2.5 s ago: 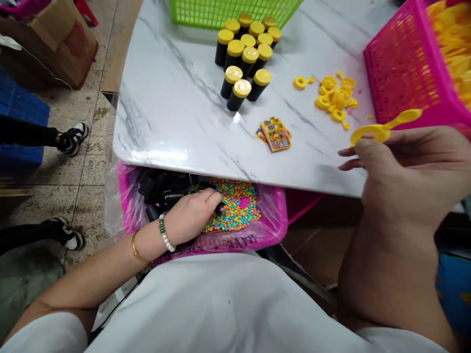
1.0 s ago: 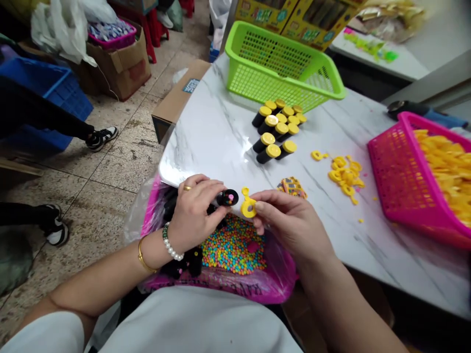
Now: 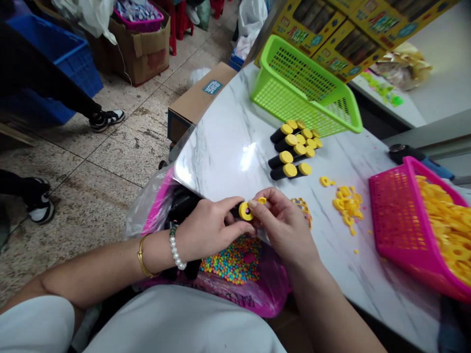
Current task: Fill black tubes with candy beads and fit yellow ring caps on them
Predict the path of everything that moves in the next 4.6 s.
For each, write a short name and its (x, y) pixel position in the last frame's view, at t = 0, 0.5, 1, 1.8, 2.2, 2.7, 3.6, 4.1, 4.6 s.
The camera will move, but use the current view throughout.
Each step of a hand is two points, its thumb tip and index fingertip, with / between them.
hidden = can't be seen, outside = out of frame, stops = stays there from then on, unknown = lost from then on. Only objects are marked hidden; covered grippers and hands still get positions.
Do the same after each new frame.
yellow ring cap: (247, 211) (250, 204) (244, 209) (269, 162) (267, 176) stops
black tube: (236, 210) (234, 210) (233, 209) (259, 173) (259, 179) stops
yellow ring cap: hidden hidden hidden hidden hidden hidden (271, 225) (303, 203) (311, 221)
black tube: hidden hidden hidden hidden hidden hidden (235, 202) (241, 233) (249, 271)
left hand: (251, 227)/(249, 219) (244, 204)/(241, 227) (242, 220)/(245, 217) (224, 242)/(221, 242) (217, 236)/(223, 234) (225, 252)/(226, 252) (247, 214)/(248, 203) (239, 246)/(238, 243) (254, 279)/(265, 267)
right hand: (245, 202)/(255, 206) (245, 200)/(256, 205) (259, 202)/(253, 211) (265, 170)/(265, 162) (263, 188)/(266, 179) (347, 218)/(358, 223) (293, 229)/(286, 220) (307, 203)/(312, 202) (325, 224)/(325, 221)

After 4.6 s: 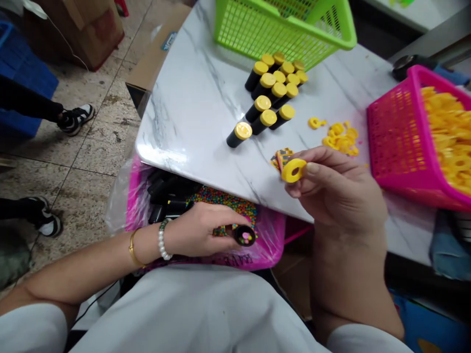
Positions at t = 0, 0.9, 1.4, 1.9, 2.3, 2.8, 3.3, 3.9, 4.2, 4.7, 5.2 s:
yellow ring cap: (243, 129) (243, 129) (243, 129) (243, 129) (243, 129) (243, 129) (254, 101) (256, 87) stops
black tube: (235, 138) (235, 138) (235, 138) (235, 138) (235, 138) (235, 138) (248, 112) (249, 99) stops
yellow ring cap: (294, 171) (221, 172) (224, 171) (225, 175) (225, 180) (283, 129) (280, 112) (279, 105) stops
black tube: (242, 234) (213, 177) (212, 172) (217, 181) (219, 187) (270, 140) (271, 122) (269, 115) stops
yellow ring cap: (314, 123) (314, 123) (314, 123) (314, 123) (314, 123) (314, 123) (314, 123) (318, 117) (324, 118) (239, 258) (252, 229)
black tube with yellow cap: (264, 122) (264, 122) (264, 122) (264, 122) (264, 122) (264, 122) (264, 107) (266, 98) stops
black tube with yellow cap: (258, 108) (258, 108) (258, 108) (258, 108) (258, 108) (258, 108) (260, 88) (264, 79) stops
black tube with yellow cap: (283, 116) (283, 116) (283, 116) (283, 116) (283, 116) (283, 116) (280, 100) (285, 94) stops
left hand: (241, 240)/(251, 228) (224, 182)/(223, 176) (227, 177)/(225, 171) (227, 183)/(233, 176) (213, 188)/(223, 167) (221, 165)/(215, 134) (249, 121)/(246, 91) (213, 244)/(220, 231) (203, 282)/(209, 255) (191, 294)/(191, 283) (193, 209)/(187, 206)
right hand: (298, 168)/(301, 165) (222, 166)/(230, 167) (224, 164)/(233, 164) (219, 166)/(230, 165) (220, 186)/(225, 173) (271, 142)/(290, 118) (257, 125)/(276, 107) (316, 123)/(317, 115) (320, 124)/(331, 126) (239, 261)/(243, 264) (256, 237)/(258, 235)

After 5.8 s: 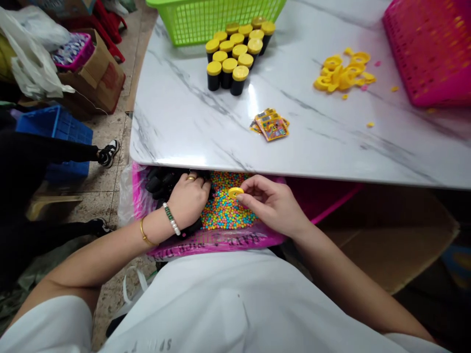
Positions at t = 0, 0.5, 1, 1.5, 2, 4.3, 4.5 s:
yellow ring cap: (236, 192) (254, 189) (223, 149) (231, 153) (228, 146) (273, 61) (273, 61)
black tube: hidden (219, 199) (222, 152) (224, 153) (227, 154) (265, 75) (265, 75)
yellow ring cap: hidden hidden hidden hidden hidden (382, 63) (371, 74)
left hand: (208, 194)/(205, 192) (222, 208)/(223, 196) (218, 156)/(219, 147) (221, 142)/(217, 157) (228, 156)/(227, 150) (208, 199)/(222, 189) (205, 202)/(217, 201)
right hand: (237, 197)/(241, 197) (252, 195)/(258, 194) (219, 142)/(222, 141) (209, 141)/(226, 143) (222, 127)/(224, 131) (373, 76)/(375, 84) unknown

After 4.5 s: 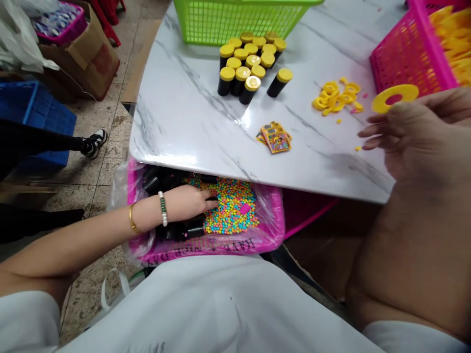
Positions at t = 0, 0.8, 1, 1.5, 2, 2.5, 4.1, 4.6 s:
yellow ring cap: (367, 103) (324, 149) (314, 155) (312, 158) (297, 160) (226, 156) (213, 153) (248, 99)
black tube: hidden hidden hidden hidden (221, 216) (209, 153) (209, 164) (241, 111)
left hand: (203, 206)/(215, 206) (207, 200)/(205, 201) (219, 207)/(217, 208) (226, 215)/(227, 214) (220, 216)/(223, 213) (212, 160)/(217, 150) (213, 164)/(217, 156) (198, 190)/(198, 184)

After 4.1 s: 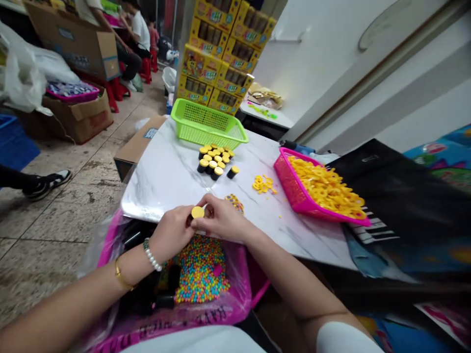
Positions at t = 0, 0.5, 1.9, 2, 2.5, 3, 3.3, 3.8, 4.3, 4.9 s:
yellow ring cap: (198, 212) (219, 178) stops
black tube: (193, 220) (215, 183) stops
yellow ring cap: hidden hidden (279, 199) (268, 214) (235, 228) (201, 213) (203, 211) (203, 212) (203, 210) (210, 211)
black tube: hidden hidden (193, 259) (192, 257) (195, 212) (194, 215) (195, 215) (196, 216) (199, 215) (202, 215)
left hand: (196, 220)/(199, 214) (177, 243)/(177, 237) (196, 264)/(200, 256) (197, 261)/(201, 248) (198, 218)/(201, 208) (196, 218)/(198, 215) (200, 209)/(200, 213) (196, 221)/(201, 217) (201, 212)/(201, 216) (201, 219)/(203, 207)
right hand: (193, 219)/(201, 210) (248, 181)/(252, 181) (268, 206)/(277, 204) (258, 216)/(263, 212) (230, 225)/(230, 219) (191, 211)/(194, 205) (192, 209)/(199, 204) (196, 206)/(205, 208) (196, 208)/(206, 208) (204, 205)/(211, 207)

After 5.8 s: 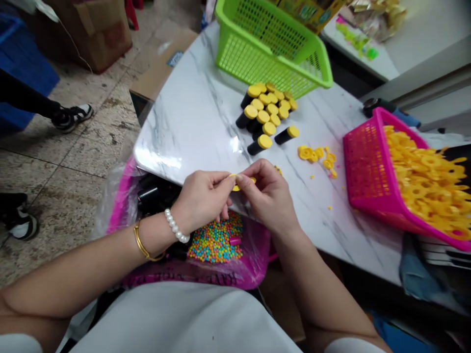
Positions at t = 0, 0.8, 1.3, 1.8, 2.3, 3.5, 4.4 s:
yellow ring cap: (237, 183) (236, 189) (227, 184) (239, 127) (232, 168) stops
black tube: hidden (229, 195) (219, 188) (229, 134) (224, 161) stops
yellow ring cap: hidden hidden hidden (310, 150) (305, 149) (351, 199) (233, 187)
black tube: hidden hidden hidden hidden hidden (213, 239) (221, 188)
left hand: (236, 180)/(233, 203) (235, 197)/(230, 193) (227, 195)/(227, 189) (231, 156)/(230, 141) (196, 242)/(187, 234) (213, 250)/(222, 241) (227, 195)/(231, 185)

